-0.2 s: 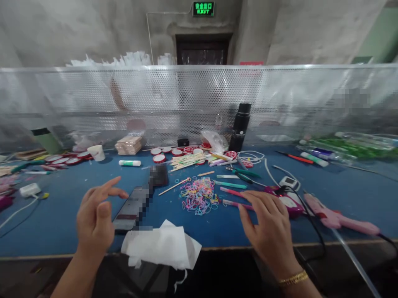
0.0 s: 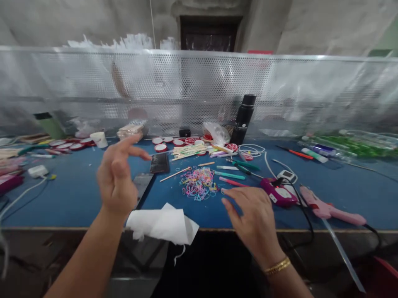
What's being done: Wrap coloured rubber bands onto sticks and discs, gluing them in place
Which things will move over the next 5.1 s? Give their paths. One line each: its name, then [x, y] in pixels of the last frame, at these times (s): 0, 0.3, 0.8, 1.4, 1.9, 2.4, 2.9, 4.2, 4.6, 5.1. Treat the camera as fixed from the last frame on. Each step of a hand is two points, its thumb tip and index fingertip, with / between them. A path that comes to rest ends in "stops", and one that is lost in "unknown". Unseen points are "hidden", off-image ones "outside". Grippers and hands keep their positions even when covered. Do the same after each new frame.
red-rimmed white disc: hidden hidden hidden hidden [196, 154] [196, 153] [200, 161] [200, 158] [202, 160] [205, 160]
white tissue: [164, 225] [164, 225] [171, 234] [173, 231] stops
left hand: [116, 159]/[139, 138] [168, 142]/[179, 132] [207, 154]/[208, 147] [168, 140]/[174, 137] [181, 146]/[185, 145] [192, 149]/[194, 151] [201, 158]/[200, 157] [192, 158]/[198, 152] [198, 166]/[199, 150] [193, 159]/[194, 154]
right hand: [224, 202]/[222, 196] [168, 239]/[167, 216] [178, 237]/[175, 221] [205, 153]/[205, 154] [200, 158]/[201, 159] [201, 160]/[200, 161] [198, 172]/[201, 151] [203, 167]/[203, 148] [201, 169]/[201, 149] [203, 168]/[206, 151]

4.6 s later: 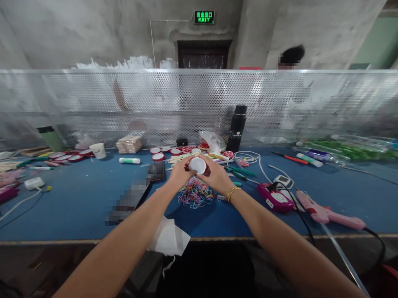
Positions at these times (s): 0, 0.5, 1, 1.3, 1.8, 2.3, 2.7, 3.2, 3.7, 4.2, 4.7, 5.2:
red-rimmed white disc: [198, 166] [201, 166] [202, 165] [202, 165] [199, 167] [200, 166] [202, 166] [203, 164] [187, 160] [182, 158] [174, 154] [173, 153]
left hand: [195, 172]/[196, 156] [190, 165]/[191, 160] [189, 163]/[191, 166] [189, 161]/[191, 163] [197, 171]/[195, 163] [194, 166]/[194, 164] [188, 165]/[190, 162] [188, 160]/[189, 164] [189, 163]/[186, 157] [182, 160]/[179, 149] [173, 156]/[168, 146] unknown
right hand: [198, 175]/[197, 155] [199, 174]/[202, 157] [198, 173]/[205, 158] [196, 173]/[205, 158] [196, 175]/[202, 159] [197, 175]/[200, 159] [199, 175]/[201, 158] [201, 173]/[203, 156] [199, 176]/[200, 162] [188, 198]/[183, 189] [185, 176]/[182, 175] [192, 174]/[187, 176]

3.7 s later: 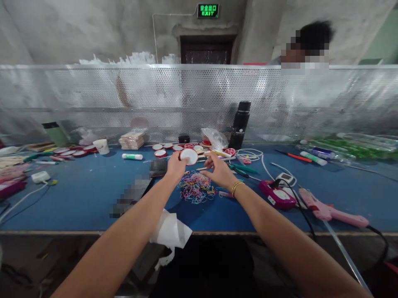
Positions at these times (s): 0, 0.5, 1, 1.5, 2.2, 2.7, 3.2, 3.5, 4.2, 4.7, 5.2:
red-rimmed white disc: [188, 156] [184, 154] [176, 150] [175, 149] [175, 148] [172, 146] [177, 149] stops
wooden stick with rubber bands on its tip: [162, 184] [162, 184] [162, 184] [162, 184] [185, 184] [200, 153] [205, 157] [207, 161] [208, 157] [208, 158] [208, 162]
left hand: [191, 160]/[188, 153] [184, 156]/[181, 145] [175, 152]/[170, 142] unknown
right hand: [201, 172]/[202, 158] [189, 193]/[185, 185] [186, 172]/[183, 171] [194, 170]/[189, 172] [194, 174]/[191, 175] [198, 159]/[195, 157] [206, 152]/[207, 156] stops

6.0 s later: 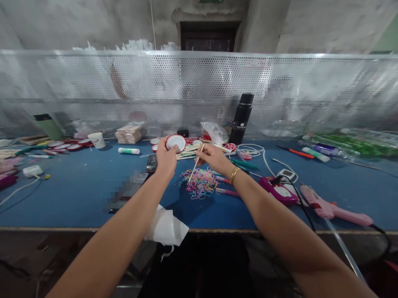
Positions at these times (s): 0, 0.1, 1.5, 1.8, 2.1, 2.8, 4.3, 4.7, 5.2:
red-rimmed white disc: [176, 144] [176, 145] [178, 144] [178, 145] [178, 145] [179, 145] [179, 146] [180, 146] [193, 161]
wooden stick with rubber bands on its tip: [196, 165] [198, 169] [215, 173] [216, 170] [206, 173] [209, 165] [209, 142] [209, 145] hidden
left hand: [177, 146]/[172, 137] [177, 146]/[172, 137] [179, 147]/[175, 137] [179, 147]/[175, 137] [178, 147]/[175, 137] [180, 148]/[176, 138] [180, 148]/[176, 138] [181, 148]/[178, 138] [193, 163]/[192, 152]
right hand: [194, 154]/[198, 157] [195, 157]/[198, 159] [207, 159]/[211, 163] [208, 156]/[212, 161] [201, 162]/[204, 166] [209, 154]/[211, 159] [213, 144]/[210, 145] [215, 151]/[214, 144] [213, 165]/[209, 166]

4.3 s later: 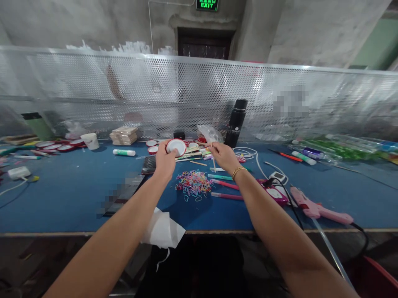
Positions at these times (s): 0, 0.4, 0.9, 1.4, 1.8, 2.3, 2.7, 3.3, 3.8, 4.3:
red-rimmed white disc: [176, 148] [177, 149] [190, 163] [186, 158] [185, 156] [183, 156] [183, 155] [183, 153] [185, 155] [184, 157]
left hand: [177, 150]/[174, 141] [178, 151]/[175, 141] [190, 166]/[189, 155] [185, 162]/[187, 147] [184, 160]/[185, 146] [183, 159]/[187, 145] [183, 158]/[186, 145] [184, 157]/[187, 154] [190, 160]/[189, 162] [187, 160]/[186, 164]
right hand: [210, 147]/[207, 148] [211, 153]/[210, 147] [209, 167]/[206, 168] [195, 179]/[194, 170] [194, 177]/[188, 174] [192, 183]/[189, 184] [182, 185]/[178, 186] [190, 163]/[190, 163] [192, 161]/[192, 162] [199, 154]/[192, 150]

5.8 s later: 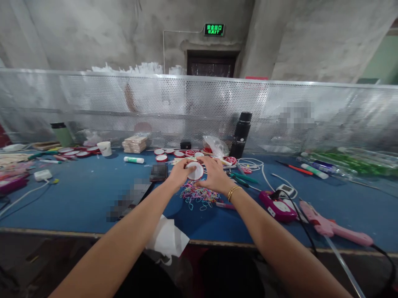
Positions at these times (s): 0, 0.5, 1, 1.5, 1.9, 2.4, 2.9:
right hand: [194, 182]/[196, 159] [194, 180]/[196, 160] [195, 179]/[196, 162] [194, 177]/[196, 165] [199, 168]/[203, 168] [197, 170]/[199, 166] [196, 170]/[198, 169]

